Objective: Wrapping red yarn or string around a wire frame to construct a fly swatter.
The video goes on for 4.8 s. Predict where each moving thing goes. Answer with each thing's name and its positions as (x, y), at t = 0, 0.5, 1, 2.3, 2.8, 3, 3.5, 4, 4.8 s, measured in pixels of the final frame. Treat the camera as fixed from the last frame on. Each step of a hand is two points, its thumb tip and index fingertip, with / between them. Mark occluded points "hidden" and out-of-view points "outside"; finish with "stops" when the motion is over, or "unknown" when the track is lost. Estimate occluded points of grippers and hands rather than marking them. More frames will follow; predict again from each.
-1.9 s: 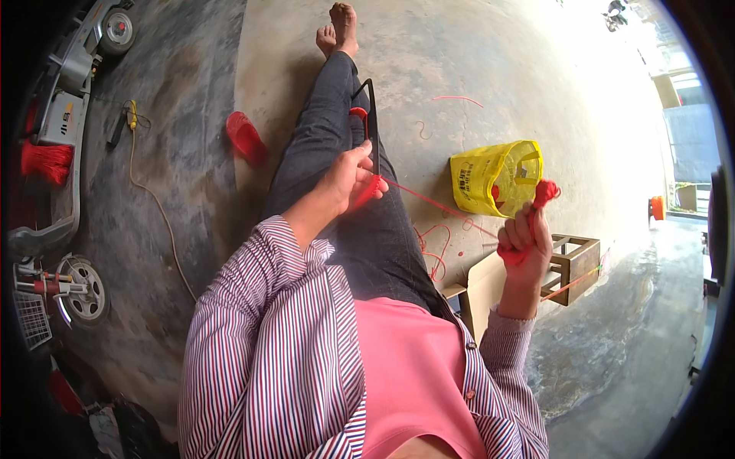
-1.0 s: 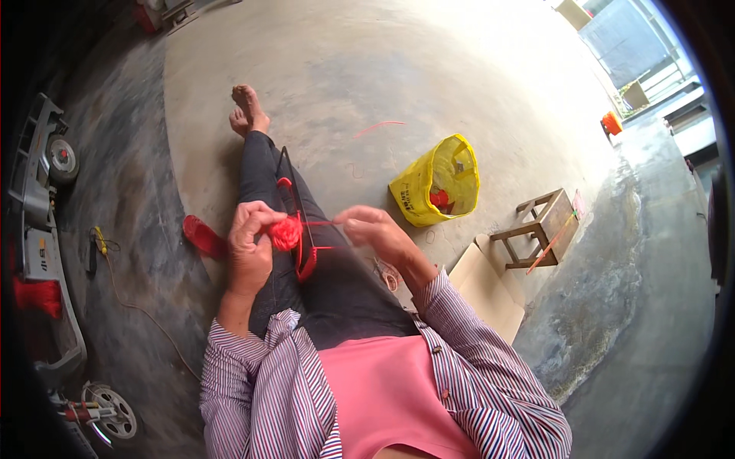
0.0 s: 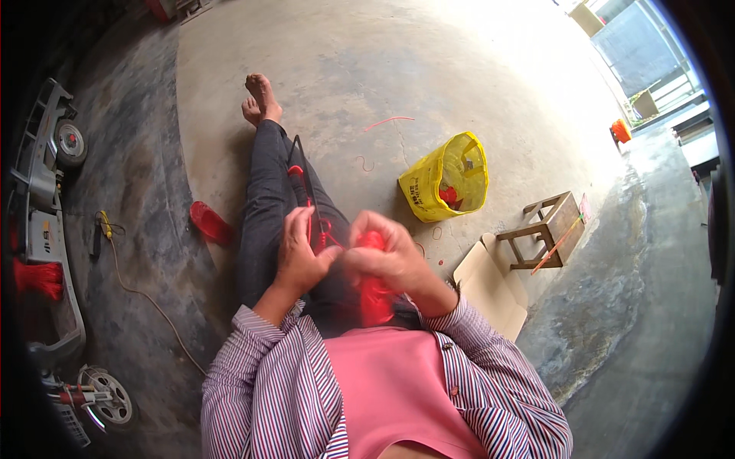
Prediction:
bundle of red string: (372, 273) (342, 280) (398, 232) (323, 233) (315, 227) (312, 236) (319, 234) (328, 236) (332, 237)
black wire frame with red wrapping: (309, 197) (317, 212) (309, 195) (304, 195) (296, 204) (297, 199) (299, 197) (306, 196) (306, 194)
pink fly swatter with orange handle: (562, 240) (562, 240) (562, 240) (562, 240) (562, 240) (562, 240) (568, 233) (609, 180) (558, 94)
left hand: (333, 241)/(314, 215) (340, 259)/(352, 251) (326, 241)/(321, 231) (315, 234)/(317, 230) (296, 232)/(298, 233) (293, 235)/(293, 238) (299, 230)/(299, 235) (310, 234)/(307, 237) (313, 239)/(311, 241)
right hand: (348, 256)/(356, 246) (326, 274)/(332, 257) (387, 205)/(396, 203) (326, 228)/(315, 204) (323, 234)/(317, 207) (445, 211)/(451, 197) (544, 253)/(541, 256) (550, 230)/(542, 230) (507, 158)/(494, 162)

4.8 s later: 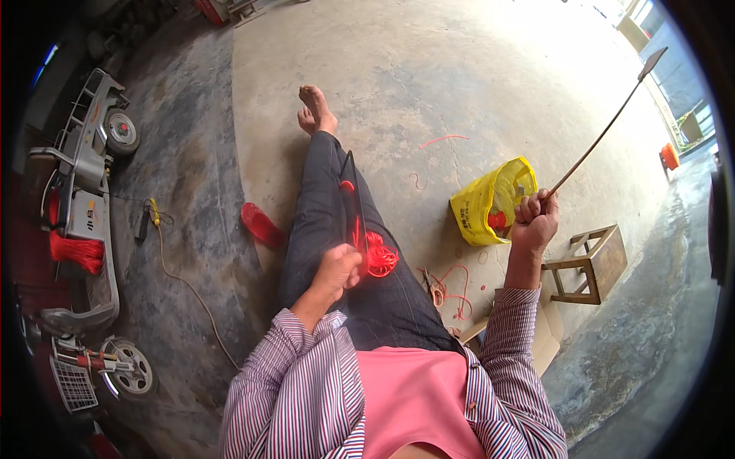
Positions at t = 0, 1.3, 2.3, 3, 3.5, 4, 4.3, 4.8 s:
pink fly swatter with orange handle: (609, 127) (573, 82) (572, 58) (572, 44) (362, 140) (459, 73) (460, 81) (513, 78)
right hand: (556, 193)/(543, 195) (531, 172)/(516, 177) (531, 158)/(515, 165) (532, 147)/(514, 156) (419, 181)/(418, 191) (464, 171)/(455, 183) (463, 178)/(453, 189) (492, 180)/(479, 190)

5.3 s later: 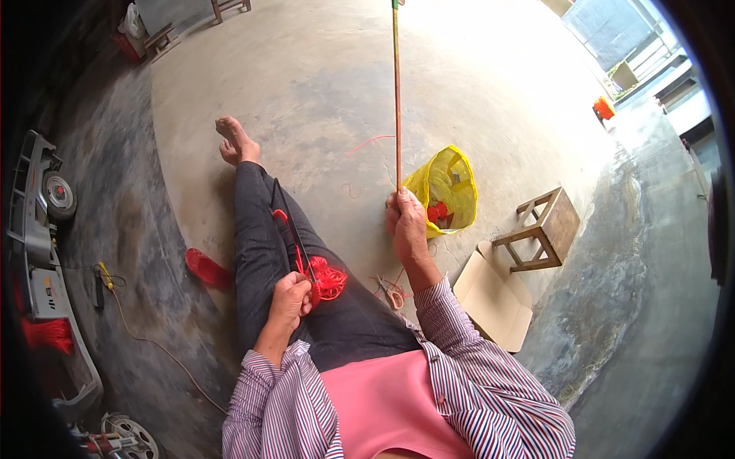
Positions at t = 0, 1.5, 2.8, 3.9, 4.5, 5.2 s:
pink fly swatter with orange handle: (397, 80) (419, 77) (423, 72) outside (412, 3) (415, 9)
right hand: (404, 189)/(393, 203) (420, 186)/(408, 198) (422, 187)/(411, 200) (426, 74)/(422, 64) (410, 91)/(402, 84) (412, 104)/(407, 99)

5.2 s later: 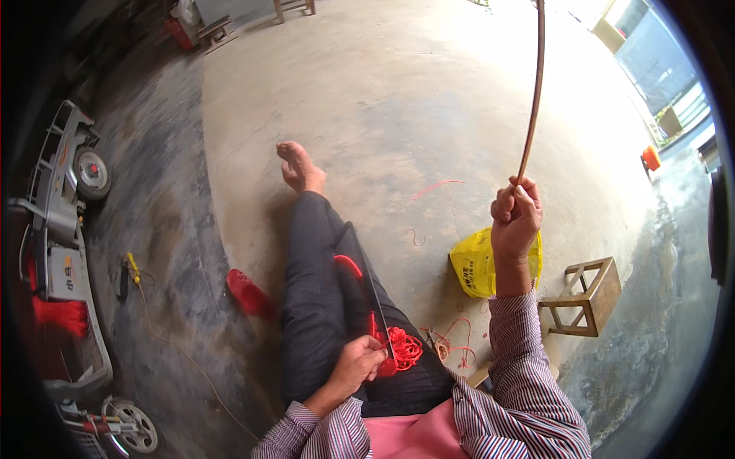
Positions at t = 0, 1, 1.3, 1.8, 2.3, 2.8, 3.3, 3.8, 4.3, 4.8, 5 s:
bundle of red string: (402, 349) (407, 339) (409, 339) (407, 337) (409, 333) (406, 336) (404, 335) stops
black wire frame with red wrapping: (370, 298) (377, 286) (376, 287) (376, 288) (375, 287) (373, 291) (363, 280) (367, 283) (375, 290) stops
pink fly swatter with orange handle: (539, 75) (505, 54) (502, 80) (483, 57) (483, 55) (493, 55) (278, 290) (259, 318) (503, 208) (367, 230) (451, 161)
left hand: (383, 350)/(381, 350) (397, 340)/(394, 341) (400, 337)/(397, 337) (400, 334)/(395, 336) (400, 332)/(395, 334) (397, 330)/(391, 340) (394, 328)/(389, 333) (391, 331)/(387, 336) (393, 333)/(389, 332) (389, 333)/(386, 333) (384, 334)/(382, 334)
right hand: (518, 186)/(513, 180) (500, 201)/(492, 191) (497, 205)/(488, 192) (493, 214)/(481, 201) (494, 226)/(485, 212) (498, 231)/(489, 218) (355, 290)/(361, 285) (360, 310)/(364, 303) (478, 331)/(473, 312) (418, 265)/(410, 271) (474, 238)/(463, 234)

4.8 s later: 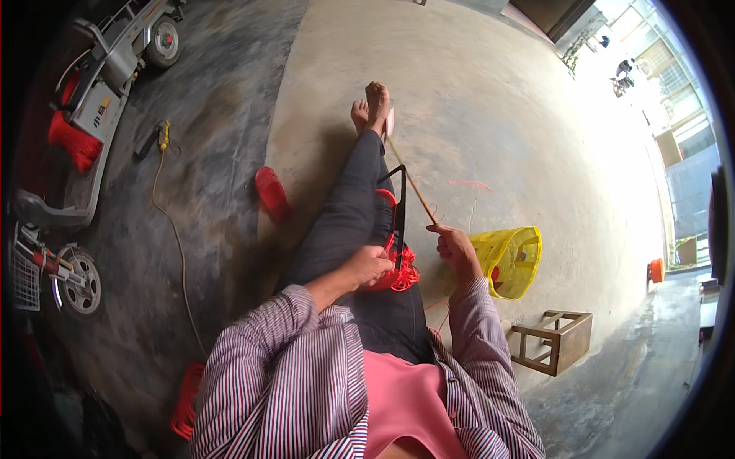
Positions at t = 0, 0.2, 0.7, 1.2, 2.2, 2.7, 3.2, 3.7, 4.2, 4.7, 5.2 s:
bundle of red string: (401, 271) (400, 271) (397, 271) (395, 272) (381, 266) (379, 266) (369, 270) (372, 272) (363, 269) (360, 265) (366, 266)
black wire frame with red wrapping: (397, 223) (394, 223) (391, 224) (389, 224) (366, 216) (369, 214) (357, 215) stops
pink fly swatter with orange handle: (409, 178) (498, 156) (531, 183) (508, 196) (481, 180) (504, 190) (475, 180) (425, 119) (391, 165) (414, 152) (590, 264)
left hand: (392, 267)/(389, 267) (388, 265)/(385, 265) (383, 264)/(381, 264) (380, 265)/(379, 265) (366, 255)/(361, 255) (362, 253)/(362, 253) (351, 257)/(348, 257) (353, 261)/(354, 259) (349, 256)/(345, 256) (347, 253)/(351, 248) (354, 253)/(354, 253)
right hand: (438, 225)/(428, 229) (492, 223)/(483, 218) (502, 247)/(495, 241) (480, 270)/(471, 267) (458, 266)/(450, 263) (471, 270)/(463, 267) (451, 264)/(443, 261) (425, 205)/(419, 205) (402, 226)/(397, 228) (414, 228)/(405, 230) (541, 316)/(534, 310)

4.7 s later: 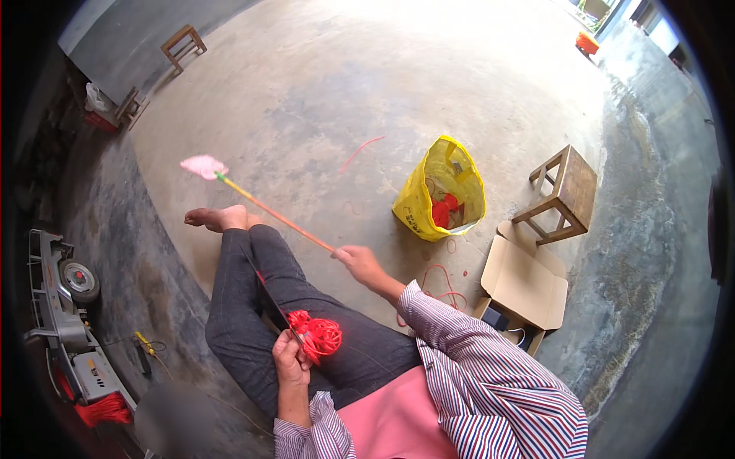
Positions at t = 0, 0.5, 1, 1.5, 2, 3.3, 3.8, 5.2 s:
bundle of red string: (317, 334) (322, 330) (313, 332) (310, 328) (309, 330) (322, 333) (309, 332) (319, 308)
pink fly swatter with orange handle: (266, 209) (521, 117) (577, 198) (576, 201) (573, 208) stops
left hand: (298, 337)/(300, 328) (304, 331)/(304, 331) (295, 332)/(297, 327) (289, 331)/(294, 316) (289, 331)/(294, 317) (299, 335)/(301, 327) (288, 329)/(288, 338) (305, 321)/(301, 317)
right hand: (337, 253)/(335, 258) (521, 204)/(510, 204) (560, 243)/(553, 243) (563, 247)/(558, 248) (515, 286)/(514, 290) (421, 278)/(417, 278) (338, 285)/(332, 286) (334, 289)/(326, 289)

